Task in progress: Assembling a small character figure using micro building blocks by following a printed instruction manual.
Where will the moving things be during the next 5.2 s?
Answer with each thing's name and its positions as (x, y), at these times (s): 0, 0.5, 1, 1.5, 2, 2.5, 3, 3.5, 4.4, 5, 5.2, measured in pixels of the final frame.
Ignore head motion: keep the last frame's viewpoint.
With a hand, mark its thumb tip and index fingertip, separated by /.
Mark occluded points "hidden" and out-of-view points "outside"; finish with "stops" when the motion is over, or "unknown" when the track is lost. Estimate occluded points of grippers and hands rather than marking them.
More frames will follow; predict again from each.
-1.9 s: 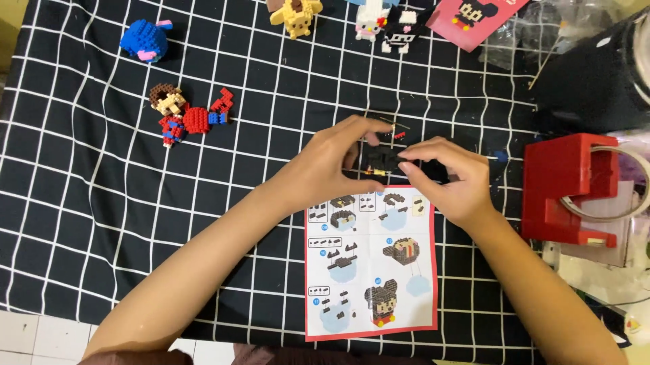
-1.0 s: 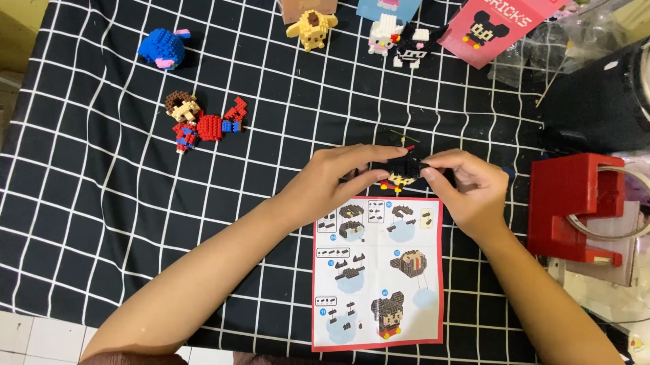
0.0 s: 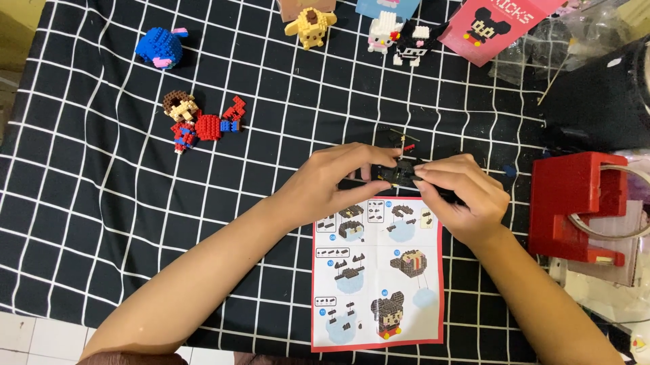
black brick Mickey figure head: (400, 171) (401, 171) (401, 171) (362, 114) (367, 122) (368, 125) (380, 133) (383, 137) (361, 119) (366, 118) (375, 133)
black and red brick figure body with yellow feet: hidden hidden hidden (367, 131) (372, 141) (374, 139) hidden hidden (366, 138) (370, 133) (379, 147)
left hand: (391, 187)/(400, 165) (394, 183)/(396, 171) (393, 183)/(395, 171) (357, 129)/(347, 111) (361, 137)/(352, 119) (365, 138)/(355, 123) (371, 148)/(364, 137) (373, 152)/(366, 142) (358, 132)/(348, 117) (358, 133)/(350, 120) (367, 146)/(360, 132)
right hand: (419, 177)/(419, 175) (419, 178)/(418, 176) (419, 178)/(418, 174) (449, 147)/(442, 147) (453, 145)/(444, 148) (433, 154)/(425, 157) (401, 181)/(399, 175) (404, 182)/(393, 183) (429, 155)/(430, 154) (433, 150)/(432, 147) (427, 156)/(427, 157)

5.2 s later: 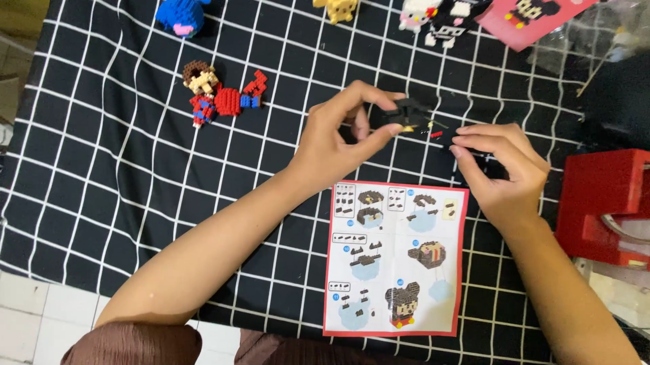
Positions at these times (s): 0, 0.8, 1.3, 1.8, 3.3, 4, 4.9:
black brick Mickey figure head: (407, 114) (421, 150) (421, 149) (419, 150) (415, 159) (418, 157) (391, 95)
black and red brick figure body with yellow feet: (409, 129) (414, 164) (414, 163) (414, 164) (397, 167) (398, 169) (389, 123)
left hand: (397, 127)/(391, 112) (409, 167)/(407, 148) (407, 165)/(405, 147) (407, 166)/(404, 146) (410, 181)/(420, 142) (427, 194)/(435, 137) (390, 113)/(400, 76)
right hand: (456, 142)/(457, 143) (439, 152)/(443, 149) (440, 153)/(444, 148) (437, 153)/(443, 147) (439, 162)/(438, 160) (445, 163)/(445, 159) (470, 185)/(469, 175)

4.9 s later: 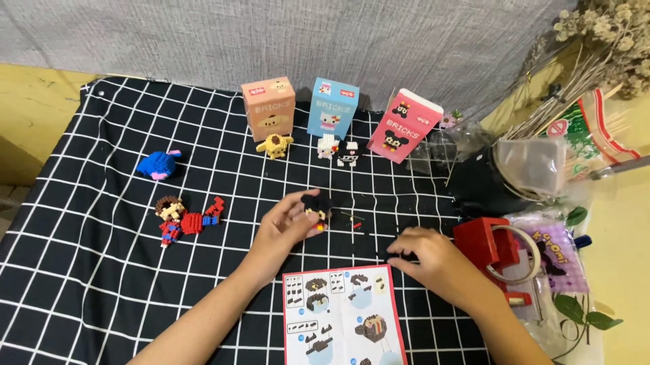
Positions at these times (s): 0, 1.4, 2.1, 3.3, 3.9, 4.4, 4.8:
black brick Mickey figure head: (316, 206) (337, 242) (336, 236) (340, 250) (339, 241) (340, 249) (340, 251)
black and red brick figure body with yellow feet: (318, 225) hidden (334, 256) hidden (322, 246) (324, 252) (322, 252)
left hand: (316, 218)/(320, 192) (344, 254)/(346, 232) (341, 248)/(347, 225) (349, 264)/(350, 227) (349, 258)/(352, 223) (351, 266)/(352, 239) (354, 268)/(351, 237)
right hand: (390, 262)/(389, 254) (364, 258)/(360, 248) (371, 258)/(370, 249) (357, 260)/(355, 249) (364, 246)/(360, 240) (360, 259)/(360, 248) (360, 258)/(358, 248)

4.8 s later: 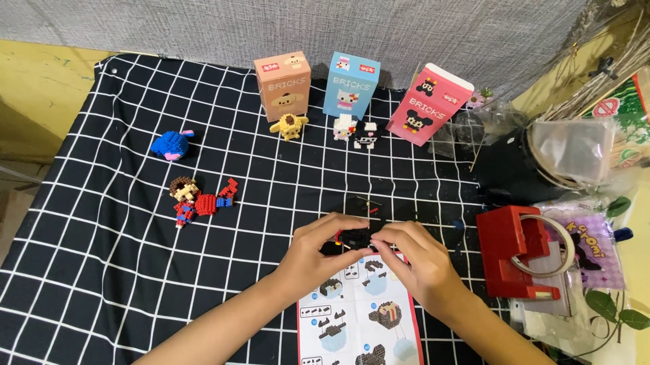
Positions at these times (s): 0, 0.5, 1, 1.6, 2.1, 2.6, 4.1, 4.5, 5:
black brick Mickey figure head: (355, 238) (355, 238) (346, 222) (357, 245) (359, 254) (358, 250) (371, 228) (356, 242) (355, 238)
black and red brick figure body with yellow feet: (337, 239) (337, 241) (331, 228) hidden hidden (341, 247) (349, 237) (290, 176) (300, 171)
left hand: (370, 257)/(368, 225) (369, 253)/(367, 222) (358, 236)/(358, 208) (366, 266)/(370, 232) (370, 273)/(370, 241) (370, 270)/(369, 236) (357, 251)/(369, 212) (305, 189)/(310, 170) (362, 266)/(358, 211)
right hand: (376, 246)/(375, 236) (375, 247)/(373, 237) (388, 235)/(383, 234) (409, 258)/(397, 235) (389, 282)/(388, 275) (393, 272)/(382, 258) (374, 248)/(376, 230) (362, 251)/(362, 247) (385, 241)/(393, 229)

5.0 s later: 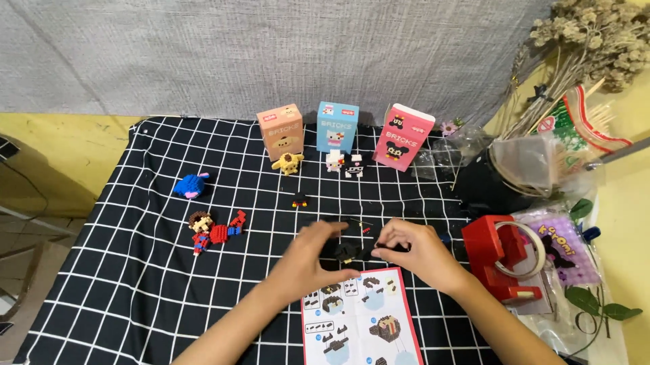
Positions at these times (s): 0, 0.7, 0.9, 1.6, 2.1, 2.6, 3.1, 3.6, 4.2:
left hand: (356, 278)/(349, 229) (347, 260)/(349, 242) (346, 261)/(348, 243) (345, 261)/(345, 243) (348, 263)/(354, 243) (347, 262)/(346, 245) (348, 261)/(348, 245) (348, 261)/(347, 244) (349, 263)/(354, 243)
right hand: (376, 255)/(381, 243) (365, 257)/(356, 257) (365, 258)/(359, 259) (364, 258)/(358, 260) (370, 262)/(358, 255) (357, 260)/(357, 263) (359, 256)/(358, 263) (358, 261)/(357, 264) (364, 262)/(360, 260)

